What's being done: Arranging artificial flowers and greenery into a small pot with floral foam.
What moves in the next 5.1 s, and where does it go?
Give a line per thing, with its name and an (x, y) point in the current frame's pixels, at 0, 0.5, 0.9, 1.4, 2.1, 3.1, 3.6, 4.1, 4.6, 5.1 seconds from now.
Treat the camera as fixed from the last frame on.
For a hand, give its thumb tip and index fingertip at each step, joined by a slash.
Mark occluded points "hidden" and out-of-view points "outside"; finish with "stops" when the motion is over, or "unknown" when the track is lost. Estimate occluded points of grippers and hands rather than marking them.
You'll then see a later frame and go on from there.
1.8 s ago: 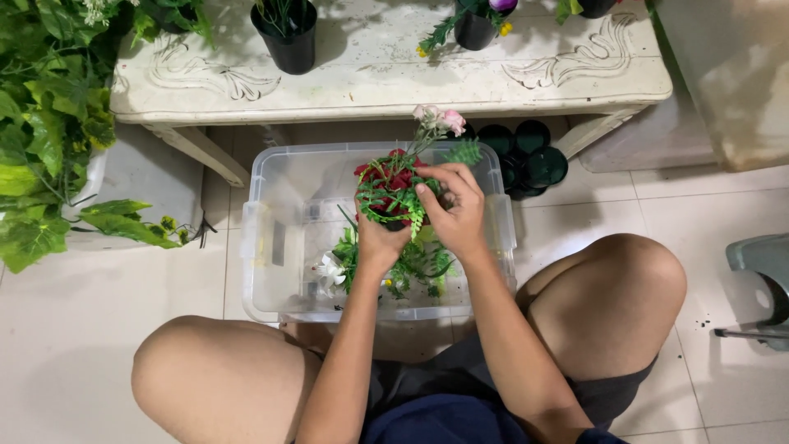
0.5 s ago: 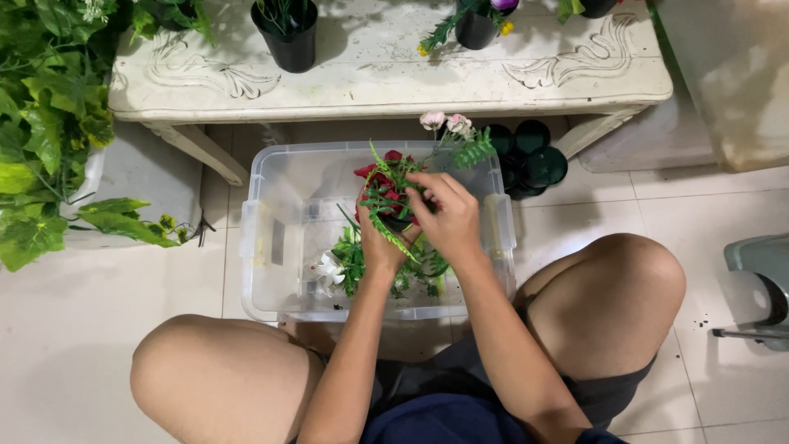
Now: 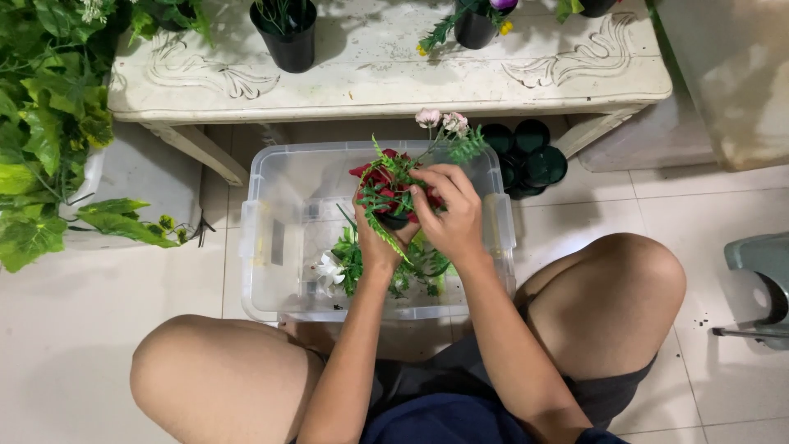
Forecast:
left hand: (428, 215)/(379, 177) (422, 210)/(378, 176) (422, 208)/(381, 175) (422, 219)/(380, 179) (428, 218)/(380, 183) (423, 218)/(372, 195) stops
right hand: (417, 185)/(411, 175) (414, 193)/(406, 188) (419, 182)/(416, 170) (426, 177)/(427, 163) (391, 267)/(395, 244) (427, 208)/(416, 208) (425, 209)/(418, 208) (426, 211)/(410, 210) (412, 216)/(407, 213) (399, 216)/(394, 205)

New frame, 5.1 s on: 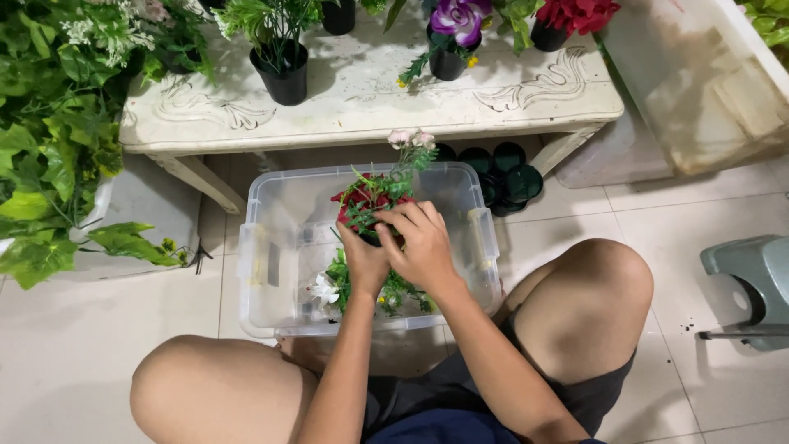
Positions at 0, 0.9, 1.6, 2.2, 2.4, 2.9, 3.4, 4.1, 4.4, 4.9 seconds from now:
left hand: (401, 230)/(361, 210) (395, 231)/(353, 209) (369, 228)/(353, 213) (369, 225)/(343, 211) (377, 226)/(345, 212) (393, 228)/(350, 212) (384, 231)/(346, 215) (401, 233)/(341, 212) (409, 231)/(345, 208) (408, 233)/(348, 210)
right hand: (379, 226)/(375, 217) (380, 232)/(374, 221) (362, 236)/(363, 219) (366, 233)/(366, 228) (370, 231)/(369, 226) (365, 232)/(365, 220) (370, 232)/(369, 227) (404, 208)/(413, 195) (401, 212)/(409, 194) (401, 212)/(406, 198)

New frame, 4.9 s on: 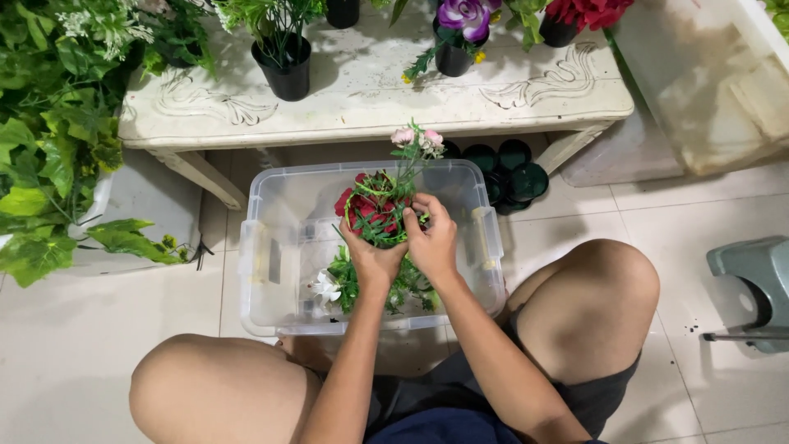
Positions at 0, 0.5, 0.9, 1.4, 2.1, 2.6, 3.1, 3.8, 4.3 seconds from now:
small black pot with red and pink flowers and greenery: (374, 211) (375, 211) (376, 208) (387, 214) (392, 210) (386, 207) (398, 194) (428, 181) (529, 145)
left hand: (414, 230)/(353, 205) (414, 231)/(352, 207) (410, 230)/(352, 207) (410, 244)/(363, 202) (412, 234)/(381, 198) (409, 237)/(373, 205) (409, 239)/(371, 197) (432, 226)/(412, 184) (533, 193)/(491, 151)
right hand: (407, 209)/(412, 195) (407, 213)/(406, 208) (424, 199)/(422, 187) (421, 212)/(416, 206) (443, 196)/(431, 180) (395, 244)/(403, 196) (391, 231)/(416, 194) (415, 215)/(454, 175) (496, 182)/(549, 162)

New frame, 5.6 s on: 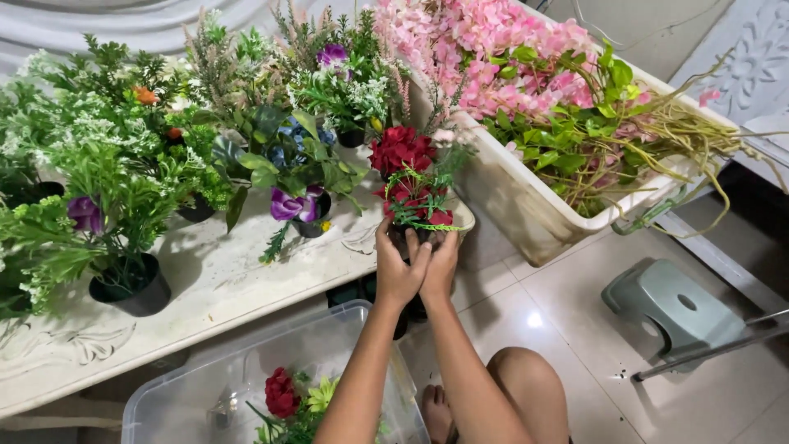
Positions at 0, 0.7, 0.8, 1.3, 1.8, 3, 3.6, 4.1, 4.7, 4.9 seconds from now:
clear plastic bin of loose flowers: (277, 401) (277, 401) (277, 401) (277, 401) (277, 401) (277, 401) (277, 401) outside outside outside
left hand: (431, 245)/(393, 217) (422, 233)/(390, 215) (426, 237)/(391, 215) (421, 251)/(380, 223) (387, 315)/(344, 282) outside/(256, 436) outside/(268, 440) (315, 414)/(284, 397) (328, 384)/(292, 367) (322, 381)/(293, 364)
right hand: (408, 235)/(439, 222) (407, 230)/(433, 220) (407, 232)/(434, 221) (402, 246)/(438, 231) (373, 311)/(403, 283) outside/(299, 409) outside/(301, 411) (322, 398)/(331, 362) (333, 380)/(345, 340) (324, 379)/(332, 349)

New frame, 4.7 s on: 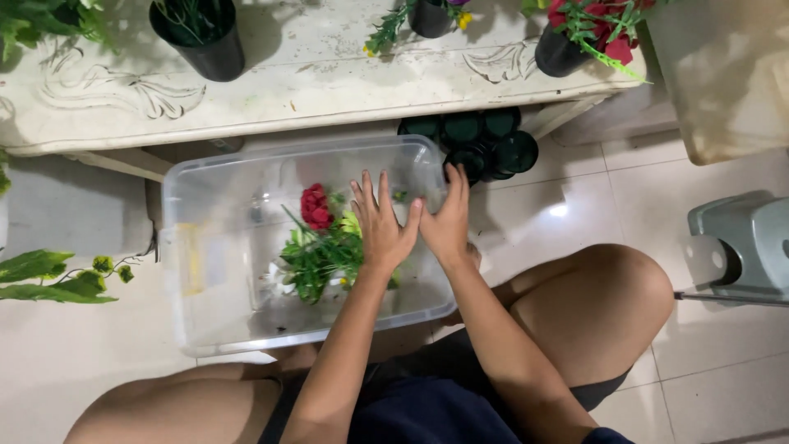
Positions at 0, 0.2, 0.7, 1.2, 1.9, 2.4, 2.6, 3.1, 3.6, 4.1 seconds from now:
clear plastic bin of loose flowers: (311, 244) (289, 244) (297, 223) stops
small black pot with green floral foam: hidden hidden hidden hidden (481, 156) (481, 156) (481, 156) (478, 159) (517, 157) (504, 160)
small empty black pot: (466, 164) (466, 164) (466, 164) (466, 164) (467, 188) (467, 193) (463, 196) (454, 212) (468, 173) (467, 167)
left hand: (422, 204)/(385, 173) (418, 199)/(387, 170) (494, 204)/(464, 162) (495, 183)/(452, 162) (464, 193)/(453, 170) (462, 203)/(453, 174) (462, 208)/(451, 179) (455, 224)/(443, 194) (468, 184)/(453, 155) (473, 175)/(466, 149)
right hand: (420, 202)/(449, 165) (411, 198)/(428, 170) (475, 175)/(488, 165) (483, 188)/(479, 167) (474, 206)/(475, 207) (491, 192)/(483, 178) (482, 181)/(485, 170) (487, 177)/(485, 176) (524, 177)/(527, 169) (513, 178)/(517, 170)

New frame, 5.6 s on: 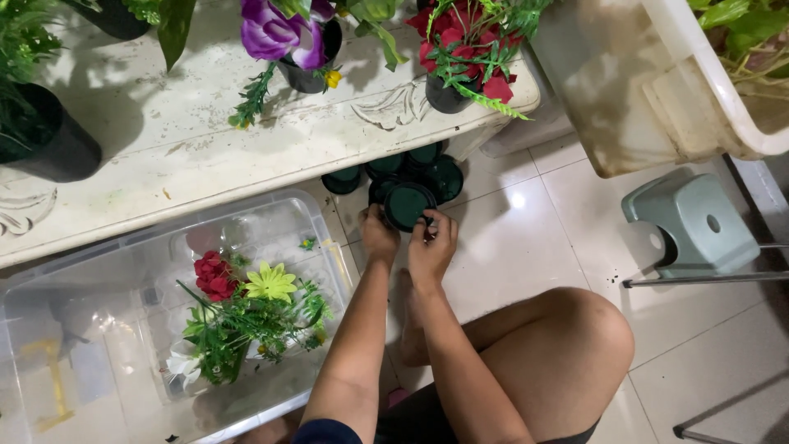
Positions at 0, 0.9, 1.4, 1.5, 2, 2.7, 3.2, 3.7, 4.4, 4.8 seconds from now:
clear plastic bin of loose flowers: (170, 328) (170, 328) (170, 328) (189, 355) (197, 397) (210, 393) stops
small black pot with green floral foam: (408, 206) (402, 206) (376, 223) (360, 233) (306, 267) (302, 298) (294, 291) (267, 320) (244, 341) (213, 345)
left hand: (389, 225)/(388, 212) (407, 226)/(380, 208) (370, 281)/(335, 250) (374, 294)/(333, 263) (382, 313)/(374, 285) (274, 340)/(253, 316) (274, 349)/(260, 333) (260, 353)/(231, 330) (274, 359)/(225, 324) (245, 346)/(199, 334)
right hand: (422, 221)/(424, 213) (419, 222)/(420, 214) (402, 235)/(398, 232) (386, 244)/(383, 241) (337, 271)/(330, 268) (326, 296)/(319, 291) (318, 286)/(308, 281) (292, 308)/(280, 307) (271, 324)/(263, 303) (276, 328)/(266, 316)

